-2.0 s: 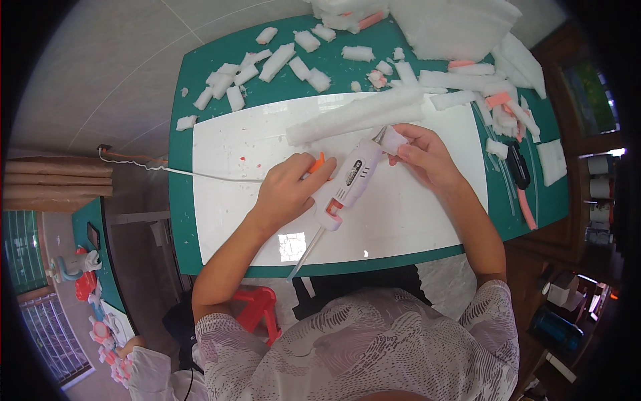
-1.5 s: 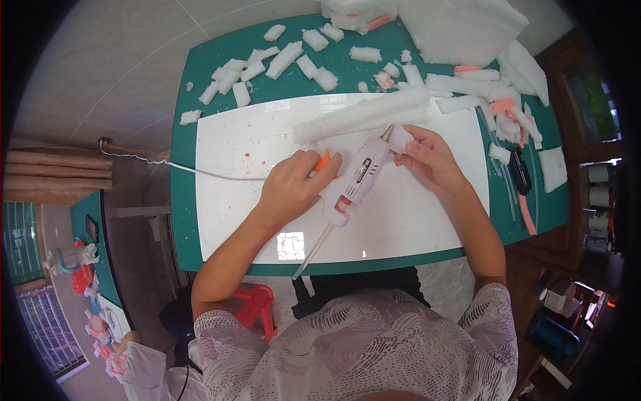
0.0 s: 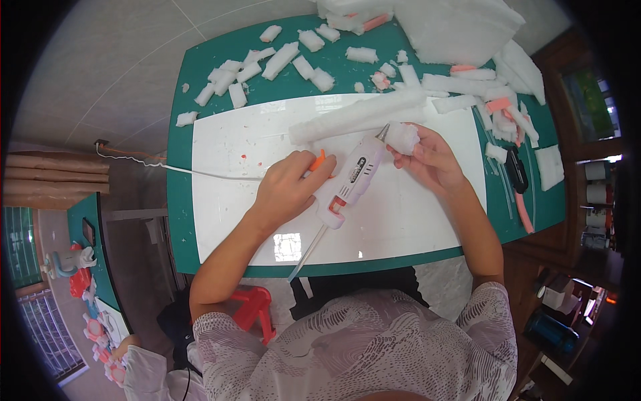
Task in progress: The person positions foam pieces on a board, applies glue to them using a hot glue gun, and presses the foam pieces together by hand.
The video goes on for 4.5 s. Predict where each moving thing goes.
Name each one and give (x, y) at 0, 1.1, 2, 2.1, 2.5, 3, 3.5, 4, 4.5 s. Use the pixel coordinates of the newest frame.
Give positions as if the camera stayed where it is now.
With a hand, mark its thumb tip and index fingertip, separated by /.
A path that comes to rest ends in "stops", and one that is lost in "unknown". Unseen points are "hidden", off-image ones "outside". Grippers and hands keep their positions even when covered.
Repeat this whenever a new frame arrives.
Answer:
white hot glue gun: (358, 172) (358, 173) (359, 173) (359, 173) (344, 160) (357, 171) stops
right hand: (417, 146)/(387, 128) (412, 147)/(387, 128) (408, 148)/(386, 127) (408, 147)/(385, 126) (408, 142)/(388, 123) (404, 144)/(385, 124) (407, 149)/(383, 128) (410, 150)/(385, 126) (403, 152)/(383, 127)

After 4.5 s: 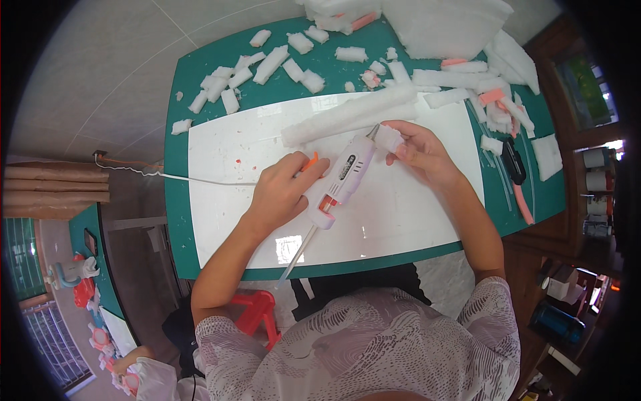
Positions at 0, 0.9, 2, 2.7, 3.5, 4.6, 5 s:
white hot glue gun: (348, 169) (350, 173) (350, 177) (350, 174) (347, 173) (231, 148) (242, 151)
short white foam piece: (388, 138) (385, 142) (386, 143) (386, 142) (384, 141) (397, 109) (370, 140)
left hand: (301, 186)/(324, 164) (303, 188)/(324, 167) (303, 190)/(326, 165) (303, 190)/(327, 166) (299, 184)/(319, 160) (224, 178)/(217, 154) (222, 188)/(220, 153)
right hand: (395, 149)/(375, 125) (386, 148)/(370, 129) (384, 151)/(371, 130) (387, 150)/(371, 130) (395, 138)/(370, 136) (408, 112)/(390, 103) (381, 144)/(371, 126)

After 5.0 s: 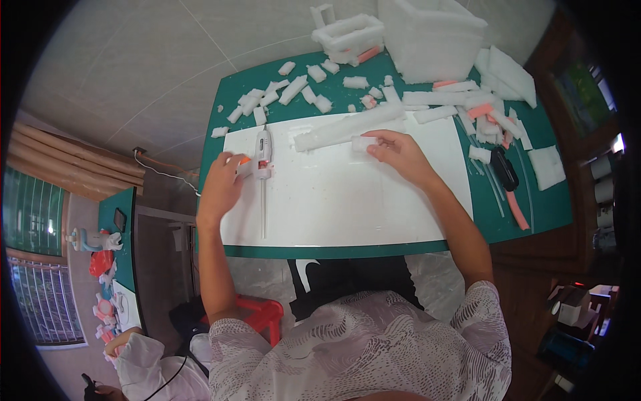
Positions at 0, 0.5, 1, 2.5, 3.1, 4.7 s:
white hot glue gun: (263, 152) (241, 168) stops
short white foam piece: (363, 147) (341, 163) (317, 148) (287, 138) stops
short foam piece with pink tip: hidden (362, 154) (375, 141) (402, 98) (403, 91) (399, 106)
left hand: (244, 180)/(247, 153) (347, 172)/(354, 150) (328, 157)/(321, 139) (297, 143)/(292, 132) stops
right hand: (369, 149)/(364, 137) (355, 175)/(352, 148) (372, 156)/(371, 133) (401, 108)/(398, 90) (406, 99)/(400, 79) (401, 115)/(394, 100)

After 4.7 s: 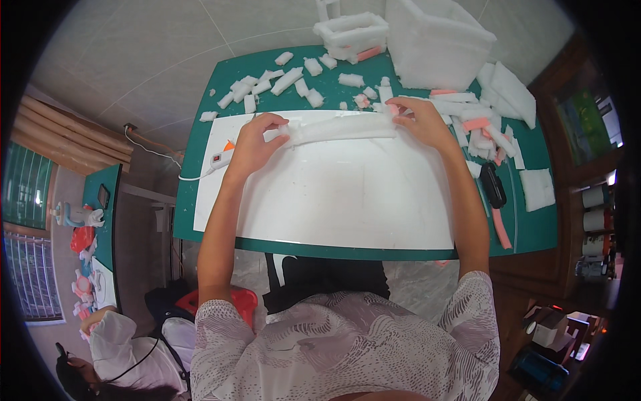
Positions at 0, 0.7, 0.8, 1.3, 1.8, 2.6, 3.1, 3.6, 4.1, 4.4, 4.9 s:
left hand: (286, 137)/(285, 123) (286, 139)/(285, 124) (285, 140)/(284, 125) (285, 142)/(284, 127) (285, 143)/(284, 128) (286, 143)/(284, 131) (286, 142)/(285, 130) (285, 142)/(285, 126) (280, 138)/(277, 118) (239, 134)/(239, 128) (246, 145)/(250, 142)

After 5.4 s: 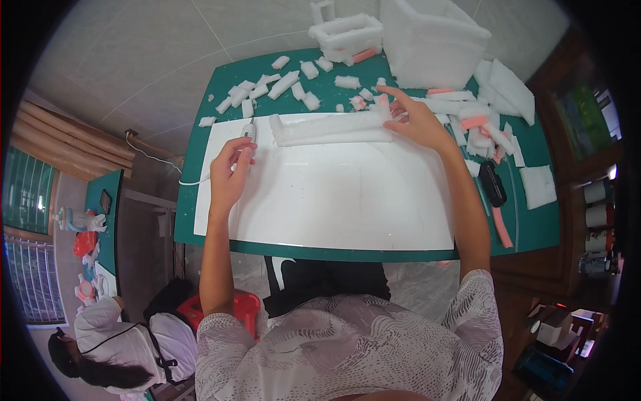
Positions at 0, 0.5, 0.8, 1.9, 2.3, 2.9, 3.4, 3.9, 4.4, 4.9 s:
short white foam piece: (275, 126) (266, 94) (253, 84) (241, 138) (244, 141) (245, 146) (262, 165) (276, 178) stops
short foam piece with pink tip: (384, 104) (392, 88) (395, 87) (379, 105) (383, 108) (381, 111) (384, 142) (389, 159) stops
long white foam strip: (332, 124) (330, 104) (324, 98) (312, 134) (314, 137) (312, 141) (321, 168) (333, 175) stops
left hand: (248, 150)/(250, 139) (248, 152)/(251, 141) (253, 154)/(250, 138) (260, 158)/(241, 123) (260, 161)/(243, 128) (260, 161)/(246, 133) (275, 182)/(261, 146) (254, 194)/(263, 163) (234, 147)/(248, 127) (222, 173)/(230, 150)
right hand: (386, 127)/(380, 90) (391, 113)/(390, 73) (397, 109)/(394, 68) (385, 137)/(379, 93) (389, 136)/(379, 96) (386, 138)/(379, 97) (392, 167)/(383, 127) (391, 181)/(385, 140) stops

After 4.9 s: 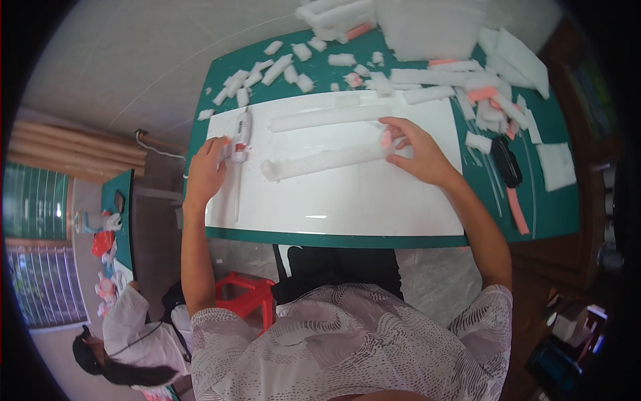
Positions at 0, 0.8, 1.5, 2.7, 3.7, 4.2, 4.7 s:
white hot glue gun: (241, 134) (240, 136) (230, 151) (258, 194) (258, 196) (259, 196) (253, 196)
left hand: (221, 164)/(227, 141) (222, 159)/(226, 138) (216, 177)/(218, 155) (242, 216)/(246, 192) stops
right hand: (391, 160)/(381, 122) (393, 161)/(383, 132) (395, 166)/(382, 130) (297, 170)/(296, 151) (294, 171)/(292, 153) stops

